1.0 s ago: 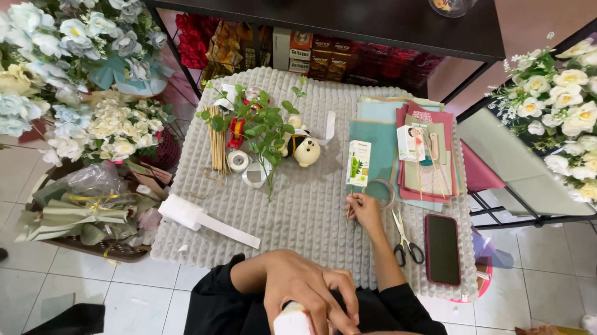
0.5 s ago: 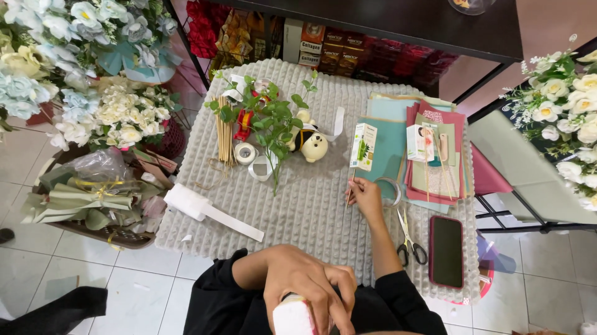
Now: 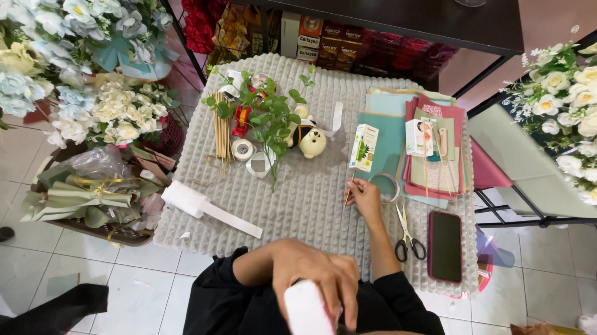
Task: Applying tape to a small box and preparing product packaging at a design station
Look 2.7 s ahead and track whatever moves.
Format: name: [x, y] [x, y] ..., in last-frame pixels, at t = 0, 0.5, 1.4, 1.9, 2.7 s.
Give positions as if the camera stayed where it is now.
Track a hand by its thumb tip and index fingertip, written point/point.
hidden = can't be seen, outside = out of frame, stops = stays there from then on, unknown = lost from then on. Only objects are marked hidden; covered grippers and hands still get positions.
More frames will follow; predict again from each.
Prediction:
white foam block: [307, 309] [341, 191] stops
white and green product box on a stick: [364, 148] [421, 147] [404, 136] stops
left hand: [290, 327]/[332, 316] [347, 200]/[343, 179] [346, 197]/[339, 181] stops
right hand: [349, 182]/[346, 181] [378, 171]/[376, 169] [371, 163]/[369, 161] stops

